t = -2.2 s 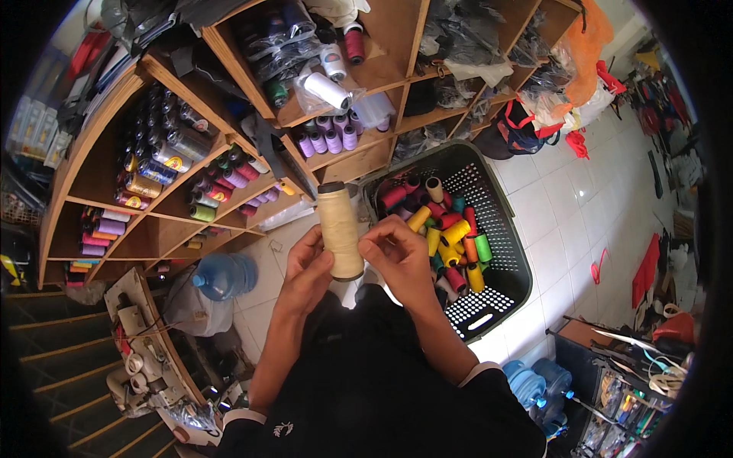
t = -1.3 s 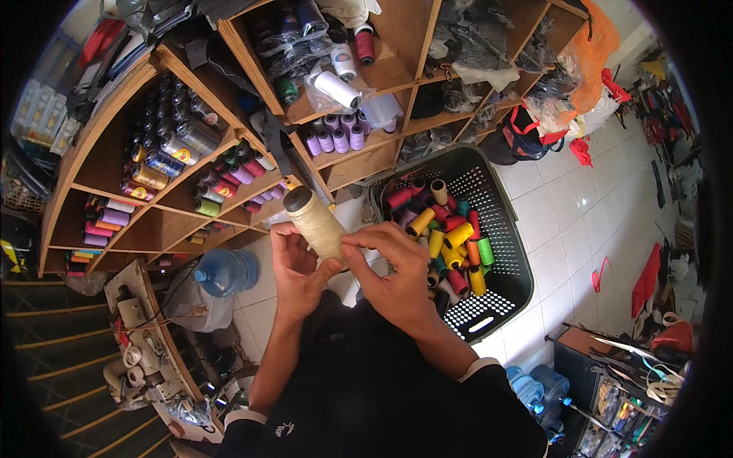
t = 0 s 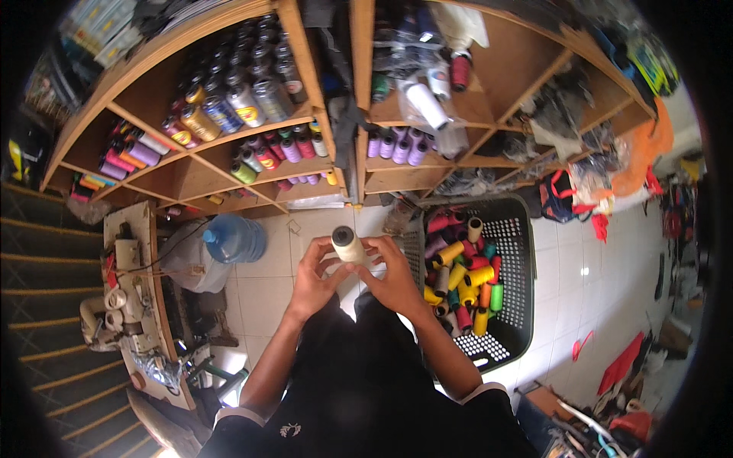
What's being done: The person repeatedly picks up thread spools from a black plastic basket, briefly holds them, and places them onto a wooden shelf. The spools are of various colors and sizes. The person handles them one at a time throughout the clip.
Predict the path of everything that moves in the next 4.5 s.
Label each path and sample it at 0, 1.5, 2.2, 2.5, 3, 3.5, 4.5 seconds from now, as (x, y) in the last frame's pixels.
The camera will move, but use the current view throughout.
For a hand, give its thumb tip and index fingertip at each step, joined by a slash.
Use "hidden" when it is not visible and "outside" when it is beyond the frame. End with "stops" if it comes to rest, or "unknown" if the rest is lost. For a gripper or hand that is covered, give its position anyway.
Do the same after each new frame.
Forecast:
cream thread spool: (348, 245) (262, 173) stops
left hand: (353, 268)/(341, 243) (269, 184)/(263, 184) (265, 186)/(263, 185) (266, 189)/(264, 188) (291, 309)/(283, 316) (292, 297)/(284, 298) (287, 314)/(293, 314)
right hand: (359, 268)/(362, 242) (275, 195)/(275, 174) (275, 202)/(273, 182) (276, 199)/(274, 185) (348, 307)/(358, 310) (412, 317)/(414, 318) (449, 313)/(458, 305)

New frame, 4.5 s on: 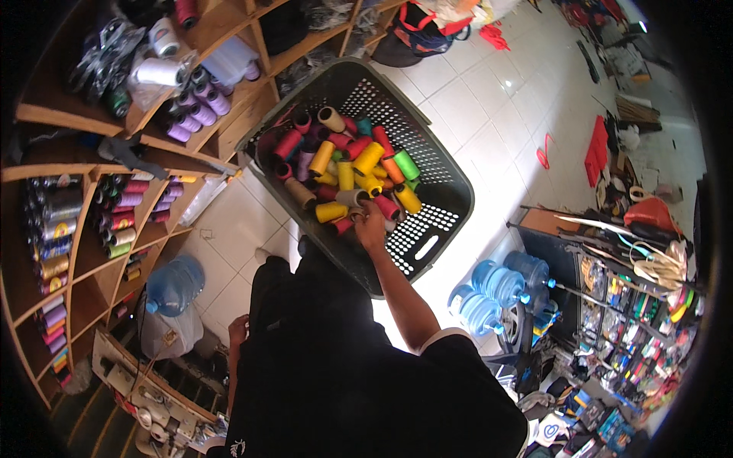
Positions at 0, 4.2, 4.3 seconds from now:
left hand: (242, 317)/(247, 313) (231, 315)/(233, 313) (231, 304)/(232, 302)
right hand: (361, 213)/(364, 200) (356, 216)/(362, 217) (363, 213)/(368, 216)

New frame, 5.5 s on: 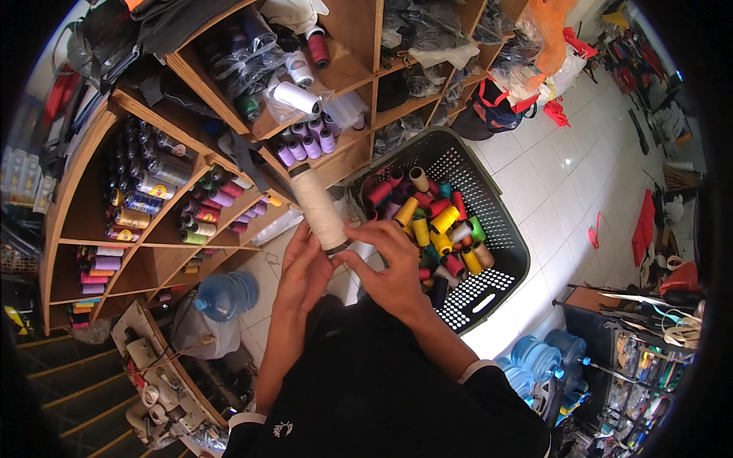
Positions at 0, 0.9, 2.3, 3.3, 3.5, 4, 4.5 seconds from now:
off-white thread spool: (318, 208) (295, 230) (227, 251) (217, 213) stops
left hand: (313, 238)/(323, 210) (296, 257)/(310, 228) (246, 259)/(234, 252) (231, 223)/(225, 219) (237, 232)/(231, 224) (245, 243)/(239, 234) (290, 359)/(292, 360)
right hand: (349, 253)/(353, 232) (327, 249)/(332, 245) (254, 263)/(249, 245) (245, 226)/(237, 209) (247, 231)/(235, 218) (255, 237)/(244, 226) (335, 274)/(333, 271)

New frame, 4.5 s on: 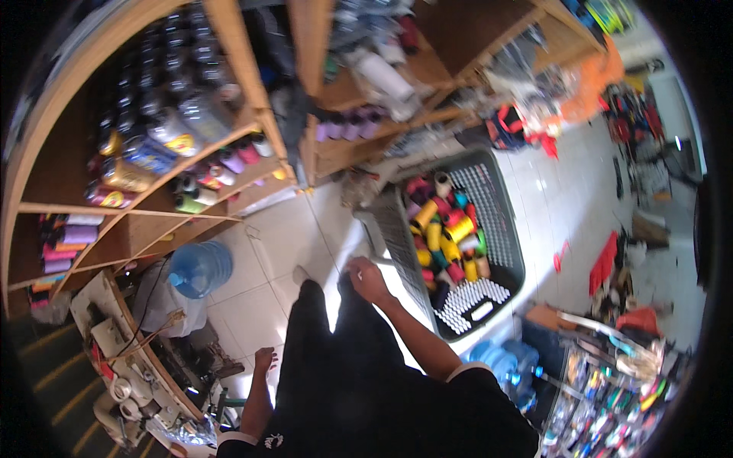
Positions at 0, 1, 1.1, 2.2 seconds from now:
right hand: (353, 268)/(350, 265) (398, 246)/(402, 230) (398, 245)/(403, 228) (456, 225)/(459, 223)

